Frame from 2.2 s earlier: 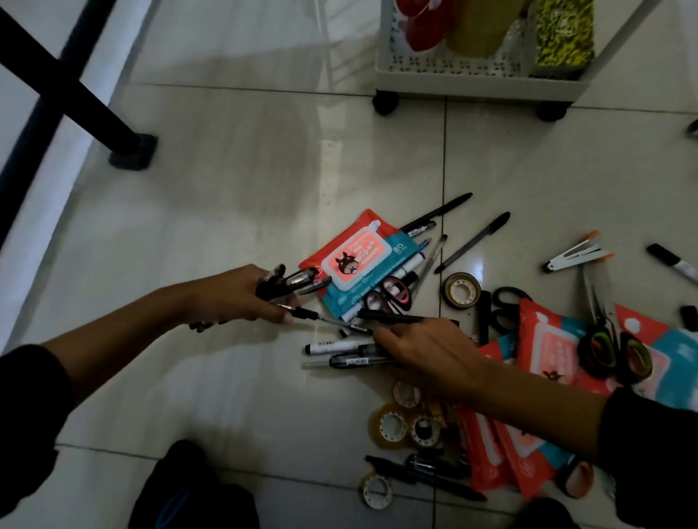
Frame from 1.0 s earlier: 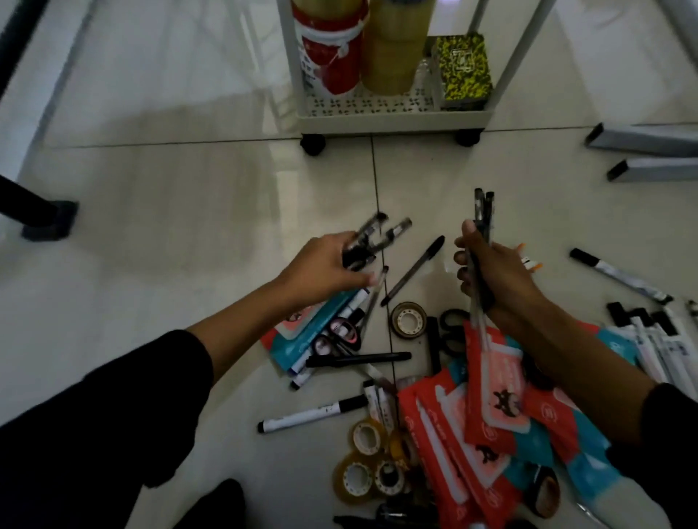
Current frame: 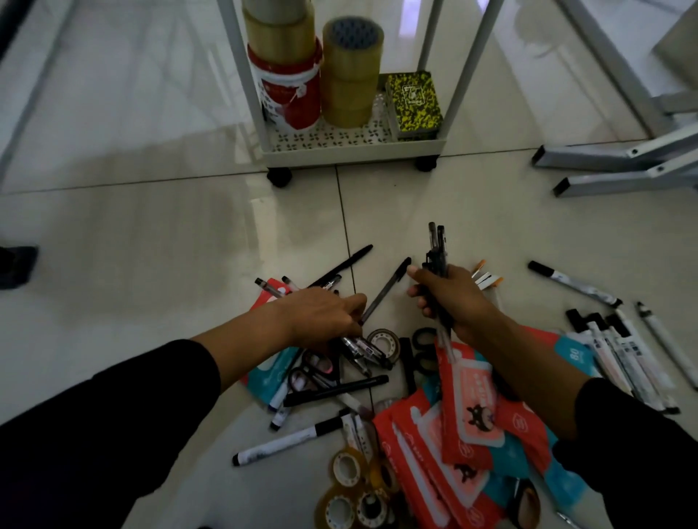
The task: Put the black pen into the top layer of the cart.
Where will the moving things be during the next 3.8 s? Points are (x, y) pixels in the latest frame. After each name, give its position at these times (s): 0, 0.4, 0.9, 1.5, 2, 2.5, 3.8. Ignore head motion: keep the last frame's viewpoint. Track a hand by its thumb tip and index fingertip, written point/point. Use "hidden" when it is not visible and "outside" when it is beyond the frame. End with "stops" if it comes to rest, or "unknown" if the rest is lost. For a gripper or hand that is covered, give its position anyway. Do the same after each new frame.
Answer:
bunch of black gel pens: (333, 333) (337, 263) (266, 262) (279, 223) (314, 237) (317, 242) (300, 48)
bunch of black and clear pens: (438, 278) (434, 262) (332, 252) (368, 216) (352, 233) (354, 237) (390, 14)
left hand: (332, 346)/(350, 329) (349, 275)/(350, 260) (287, 248)/(283, 260) (304, 212)/(299, 215) (334, 225)/(327, 214) (333, 230)/(326, 217) outside/(364, 3)
right hand: (411, 266)/(412, 275) (408, 258)/(412, 270) (307, 268)/(329, 276) (350, 219)/(353, 219) (335, 236)/(341, 225) (334, 237)/(336, 228) outside

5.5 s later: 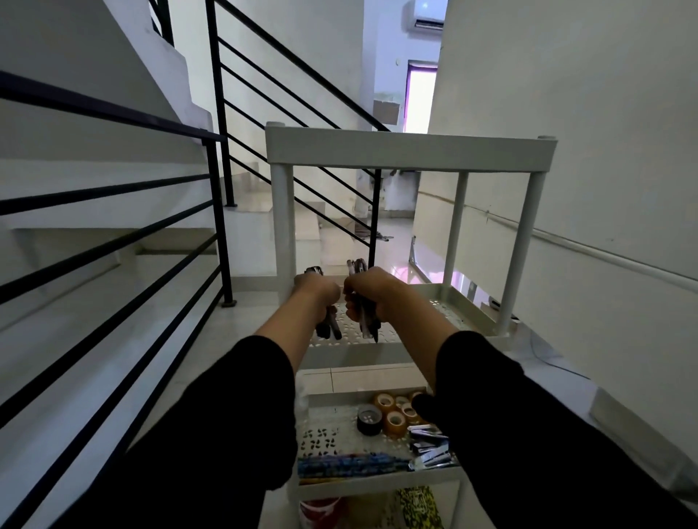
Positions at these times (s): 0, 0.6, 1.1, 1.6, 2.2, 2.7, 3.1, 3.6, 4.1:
bunch of black gel pens: (325, 305) (324, 316) (310, 321) (310, 321) (306, 316) (302, 319) stops
bunch of black and clear pens: (363, 303) (352, 314) (339, 320) (333, 321) (324, 320) (320, 323) (331, 324) stops
left hand: (327, 291)/(322, 293) (327, 300)/(316, 294) (302, 303)/(277, 274) (298, 308)/(293, 292) stops
right hand: (354, 298)/(350, 314) (337, 292)/(346, 299) (334, 298)/(344, 301) (333, 302)/(336, 308) (301, 326)/(321, 304) (306, 315)/(313, 311) (347, 306)/(347, 310) (329, 302)/(331, 309) (329, 300)/(329, 308)

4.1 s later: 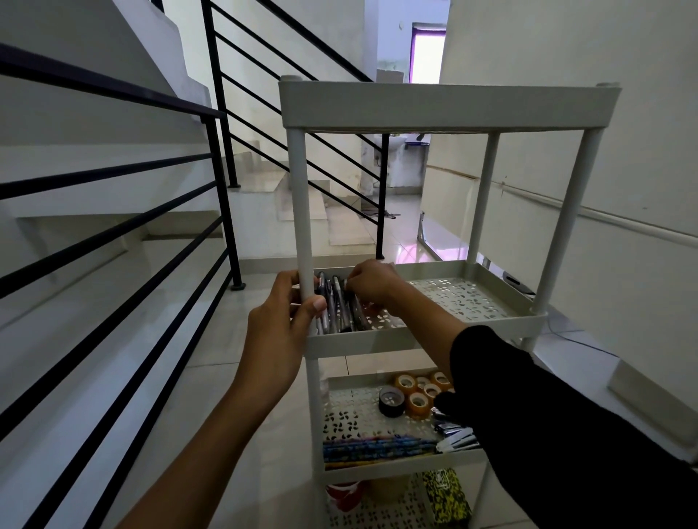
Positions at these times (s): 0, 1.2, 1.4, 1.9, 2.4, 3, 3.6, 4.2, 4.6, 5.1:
left hand: (323, 295)/(316, 276) (320, 296)/(315, 277) (321, 295)/(317, 276) (321, 296)/(314, 276) (321, 295)/(314, 275) (321, 297)/(316, 281) (345, 506)/(345, 497) outside outside outside
right hand: (349, 281)/(349, 289) (317, 274)/(331, 273) (362, 276)/(369, 280) (331, 278)/(338, 284) (327, 280)/(330, 282) (338, 279)/(340, 286) (408, 468)/(399, 466) outside outside outside

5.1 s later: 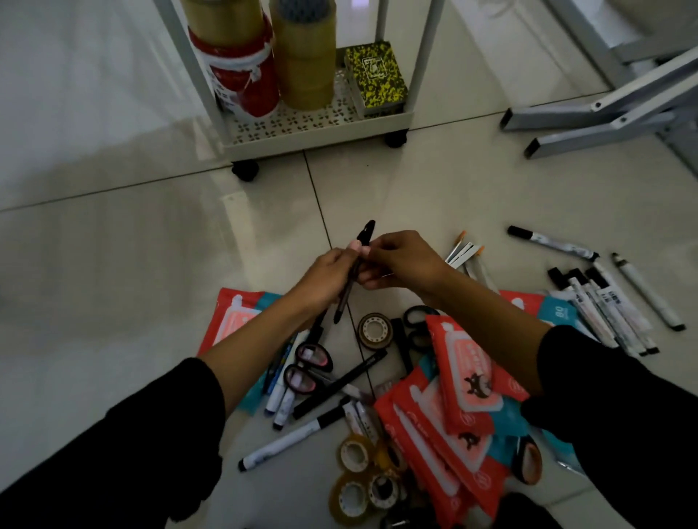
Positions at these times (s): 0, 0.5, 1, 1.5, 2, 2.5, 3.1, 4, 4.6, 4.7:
black capped pen: (347, 273) (352, 306) (348, 309) (360, 324) (346, 289) (344, 293) (290, 290) (271, 327) hidden hidden
black pen with grey barrel: (353, 270) (362, 309) (355, 308) (368, 323) (352, 286) (350, 290) (294, 287) (276, 324) hidden hidden
slim black pen: (340, 384) (340, 384) (340, 384) (325, 383) (354, 348) (345, 328) (294, 319) (273, 360) hidden hidden
slim black pen: (402, 346) (402, 346) (402, 346) (410, 331) (407, 319) (383, 349) (355, 295) (283, 332) hidden hidden
left hand: (362, 240)/(365, 263) (367, 309)/(355, 310) (369, 327)/(358, 317) (368, 344)/(370, 321) (369, 297)/(364, 294) (366, 296)/(365, 305) (315, 284)/(308, 298) (295, 327)/(296, 333) (415, 402)/(376, 396) (424, 408)/(381, 406)
right hand: (364, 251)/(361, 261) (407, 328)/(403, 325) (394, 336)/(410, 314) (400, 318)/(414, 320) (410, 295)/(408, 287) (379, 285)/(370, 283) (368, 301)/(360, 288) (344, 375)/(339, 356) (513, 480)/(522, 490) (511, 483)/(518, 491)

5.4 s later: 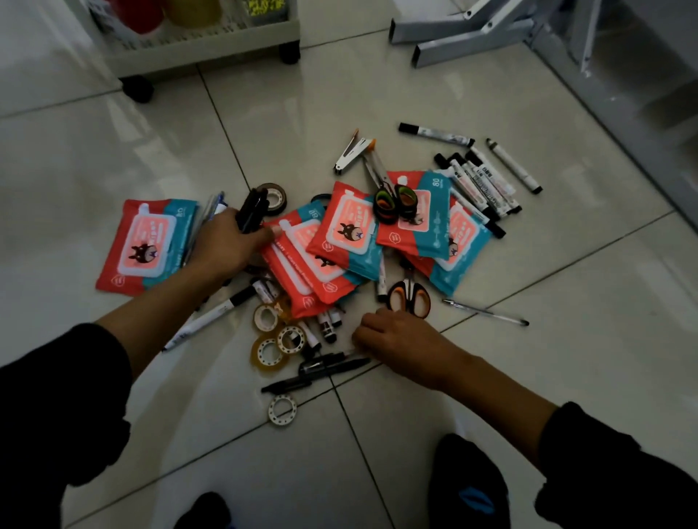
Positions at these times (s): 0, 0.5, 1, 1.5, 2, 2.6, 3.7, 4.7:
bunch of black pens: (250, 216) (313, 233) (356, 252) (334, 247) (292, 235) (221, 219) (226, 242) (288, 237)
black and clear gel pens: (325, 362) (383, 288) (371, 280) (344, 265) (303, 238) (229, 250) hidden hidden
clear ballpoint pen: (485, 312) (485, 312) (485, 312) (458, 297) (385, 268) (373, 257) (333, 265) (458, 251)
stack of red and teal wipe packs: (309, 260) (309, 260) (309, 260) (301, 236) (282, 246) (264, 247) (223, 231) (210, 235)
left hand: (276, 221)/(257, 228) (347, 232)/(341, 237) (385, 252)/(375, 266) (358, 245)/(351, 234) (322, 245)/(299, 224) (257, 236)/(235, 240) (255, 268)/(205, 219) (311, 250)/(289, 239)
right hand: (374, 353)/(359, 344) (393, 306)/(390, 297) (386, 295)/(384, 291) (456, 296)/(449, 287) (367, 281)/(378, 265) (355, 276)/(366, 243) (328, 272)/(332, 262) (435, 250)/(449, 249)

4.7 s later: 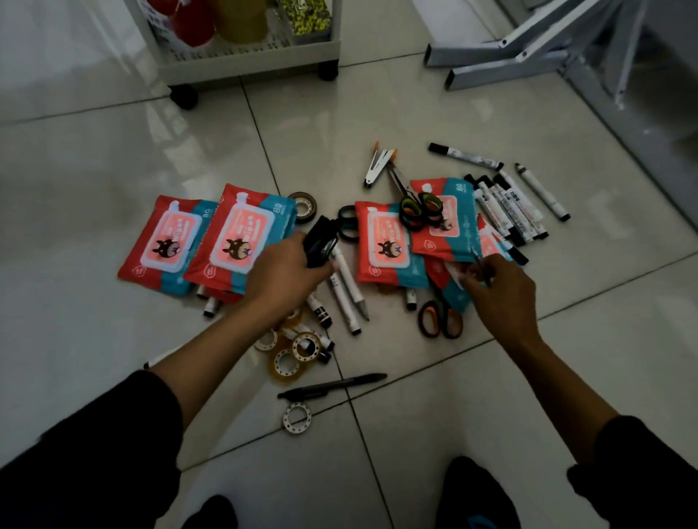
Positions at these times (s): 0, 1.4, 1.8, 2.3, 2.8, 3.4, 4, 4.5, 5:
bunch of black pens: (317, 247) (315, 217) (320, 219) (324, 216) (356, 199) (363, 216) (332, 261) (248, 272) (236, 281)
clear ballpoint pen: (483, 273) (511, 290) (552, 256) (474, 232) (504, 233) (484, 259) (491, 294) (337, 351) (327, 379)
dark capped pen: hidden hidden (497, 260) (497, 260) (497, 260) (522, 258) (534, 283) (341, 362) (311, 396)
red and teal wipe pack: (474, 262) (468, 252) (499, 238) (417, 225) stops
left hand: (339, 260)/(317, 248) (337, 230)/(317, 223) (345, 231)/(331, 224) (354, 208)/(353, 229) (379, 203)/(373, 209) (386, 221)/(381, 227) (358, 276)/(349, 267) (277, 276)/(267, 278) (265, 279)/(262, 279)
right hand: (461, 270)/(474, 270) (487, 264)/(493, 267) (528, 229)/(538, 226) (445, 217)/(445, 215) (484, 242)/(476, 236) (472, 270)/(464, 258) (471, 303)/(480, 316) (331, 369)/(337, 359) (324, 390)/(326, 374)

